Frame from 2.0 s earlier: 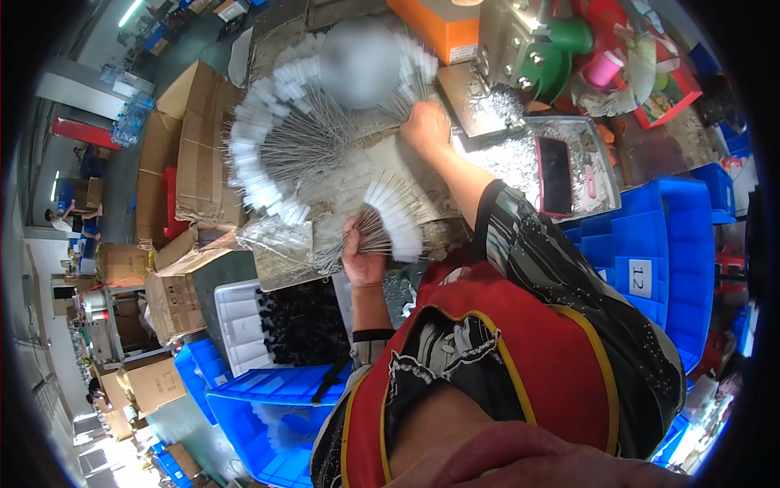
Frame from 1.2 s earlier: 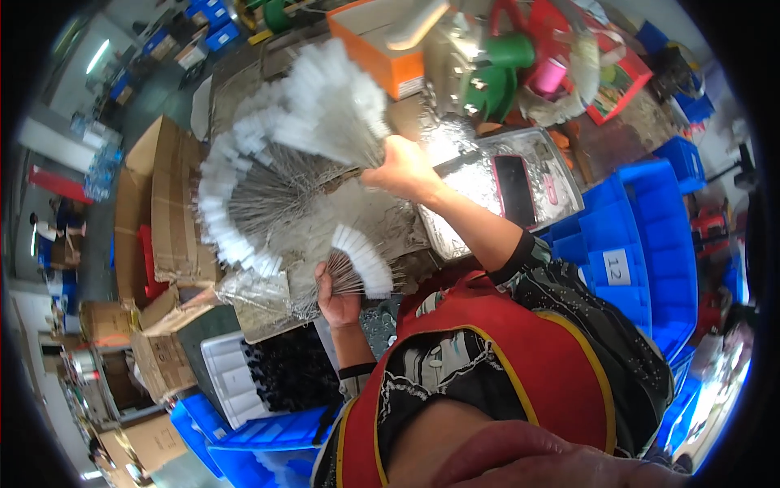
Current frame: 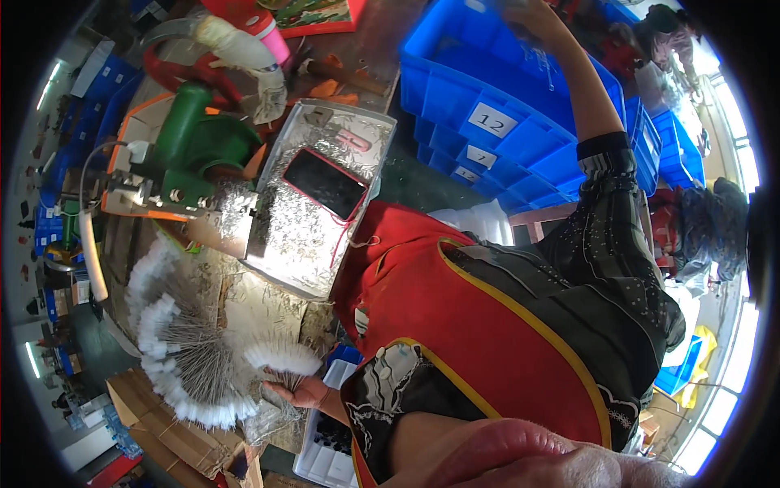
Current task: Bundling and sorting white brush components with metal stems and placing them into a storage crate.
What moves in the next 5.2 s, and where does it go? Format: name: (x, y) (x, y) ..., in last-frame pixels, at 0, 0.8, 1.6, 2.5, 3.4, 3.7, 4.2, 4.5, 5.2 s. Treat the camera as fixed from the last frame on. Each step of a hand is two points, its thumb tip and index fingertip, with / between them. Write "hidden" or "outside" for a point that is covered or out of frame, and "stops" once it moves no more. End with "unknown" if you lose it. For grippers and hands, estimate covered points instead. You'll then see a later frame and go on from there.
small fanned bunch of white wire-stem brushes: (283, 364) (269, 375) (279, 368) (242, 261) (237, 254) stops
large bundle of white wire-stem brushes: (512, 15) (472, 55) hidden hidden hidden hidden hidden hidden hidden
red handwheel with cloth-wrapped handle: (229, 59) (229, 59) (229, 59) (259, 59) (247, 68) (246, 67) (246, 72) (244, 74) (250, 64)
left hand: (273, 387)/(261, 378) (267, 396)/(257, 391) (275, 392)/(264, 384) (214, 281)/(209, 272) (212, 266)/(206, 258) (210, 267)/(205, 260) (210, 266)/(204, 261) (209, 266)/(203, 260) (208, 262)/(203, 255)
right hand: (503, 12)/(512, 19) (498, 84)/(504, 81) (484, 95)/(489, 88) (261, 82)/(260, 83) (243, 64)/(262, 62) (248, 66)/(263, 70) (236, 57)/(255, 60) (231, 54)/(247, 56) (256, 70)/(262, 73)

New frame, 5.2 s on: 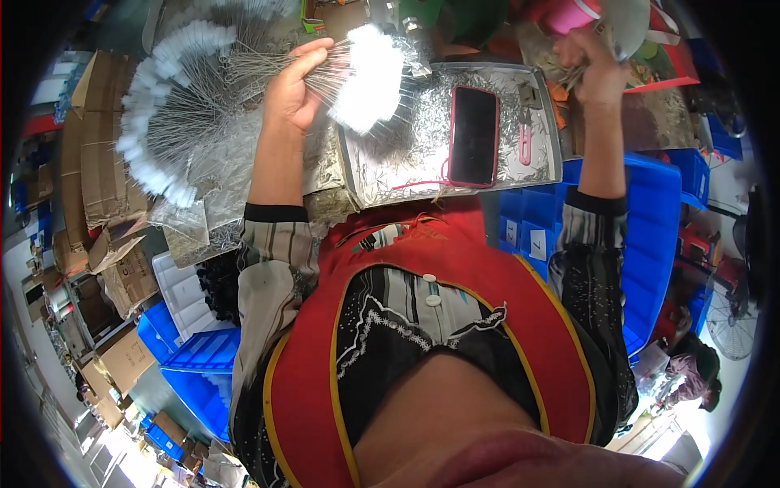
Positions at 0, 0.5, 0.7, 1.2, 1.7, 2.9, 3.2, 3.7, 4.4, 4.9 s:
small fanned bunch of white wire-stem brushes: (351, 78) (354, 77) (346, 79) (341, 81) (349, 77) (350, 68) (351, 66) (349, 66) (348, 61) (356, 72)
left hand: (318, 50)/(321, 40) (317, 61)/(318, 52) (316, 58)/(318, 50) (319, 52)/(322, 44) (309, 58)/(309, 44) (313, 47)/(312, 36) (313, 46)/(311, 34) (314, 43)/(309, 34) (306, 40)/(298, 32) (329, 47)/(324, 31)
right hand: (578, 31)/(576, 36) (603, 24)/(604, 42) (596, 16)/(598, 38) (576, 33)/(577, 44) (598, 12)/(602, 34) (607, 15)/(610, 34) (574, 32)/(572, 40) (604, 25)/(603, 38) (596, 10)/(604, 32) (588, 16)/(591, 35)

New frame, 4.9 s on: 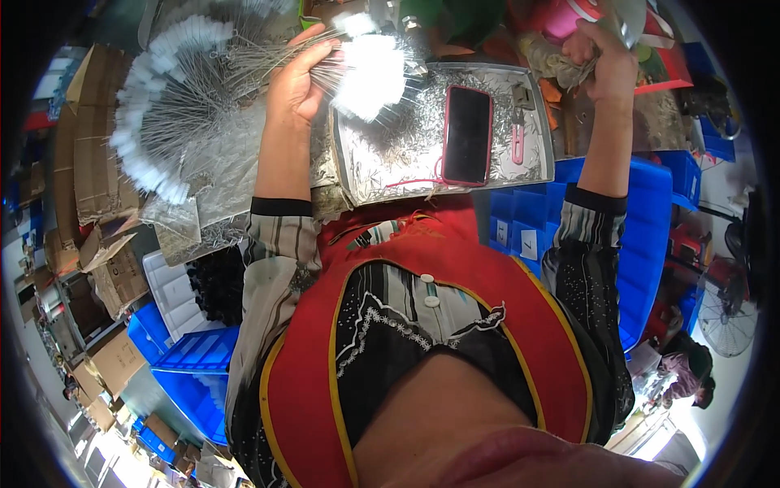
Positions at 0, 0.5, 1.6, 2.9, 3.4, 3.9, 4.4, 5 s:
left hand: (327, 44)/(323, 29) (315, 53)/(307, 37) (316, 48)/(308, 35) (310, 49)/(310, 37) (314, 43)/(319, 32) (308, 52)/(302, 42) (313, 46)/(309, 36) (315, 44)/(310, 34)
right hand: (585, 23)/(586, 41) (585, 22)/(591, 46) (565, 34)/(562, 44) (572, 33)/(575, 47) (595, 8)/(601, 33) (575, 30)/(576, 45) (595, 15)/(596, 34) (586, 20)/(587, 39)

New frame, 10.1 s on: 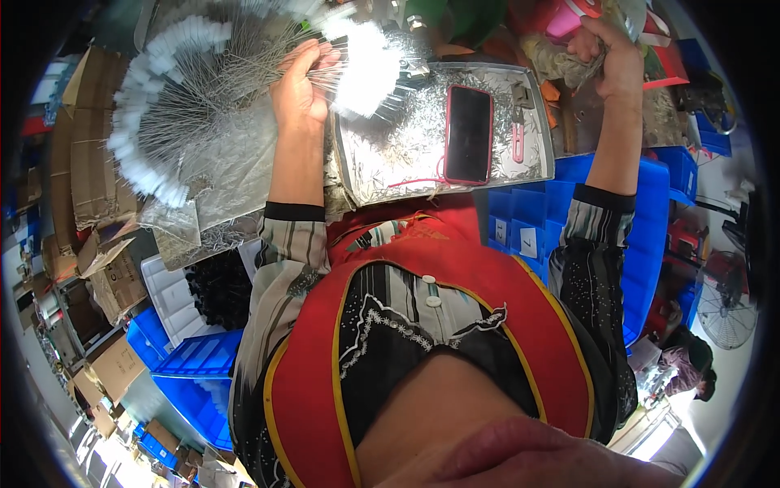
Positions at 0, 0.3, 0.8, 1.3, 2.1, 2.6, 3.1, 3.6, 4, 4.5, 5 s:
left hand: (315, 52)/(312, 44) (317, 51)/(315, 43) (314, 48)/(309, 42) (307, 45)/(303, 43) (307, 44)/(304, 43) (326, 40)/(318, 33) (319, 41)/(312, 38) (317, 40)/(312, 36) (315, 42)/(312, 35) (328, 40)/(329, 38) (324, 51)/(319, 42)
right hand: (589, 19)/(596, 41) (574, 32)/(572, 47) (592, 12)/(596, 33) (574, 30)/(574, 46) (593, 13)/(597, 34) (581, 26)/(583, 43) (586, 18)/(594, 42) (571, 33)/(569, 47) (588, 18)/(593, 42) (582, 29)/(582, 39) (582, 23)/(589, 45)

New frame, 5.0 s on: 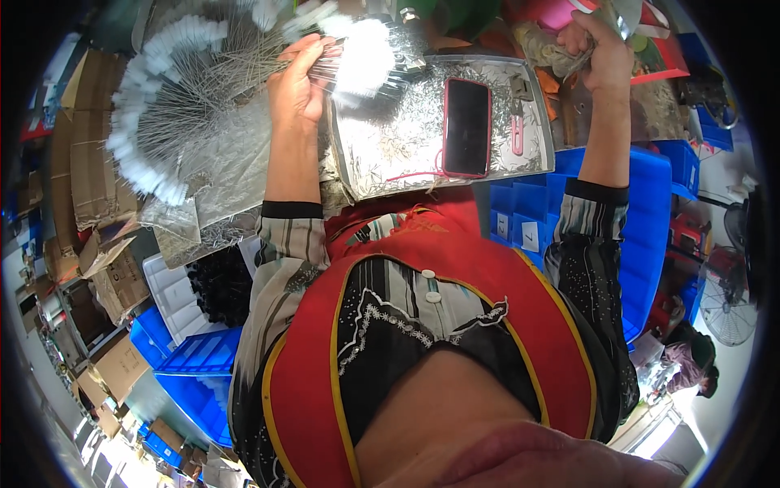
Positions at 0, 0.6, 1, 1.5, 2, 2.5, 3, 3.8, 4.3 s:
right hand: (579, 13)/(587, 36) (582, 11)/(582, 33) (588, 3)/(588, 28) (575, 21)/(572, 29) (562, 28)/(558, 32) (584, 10)/(590, 30) (583, 14)/(585, 34) (588, 7)/(596, 29) (571, 24)/(570, 35)

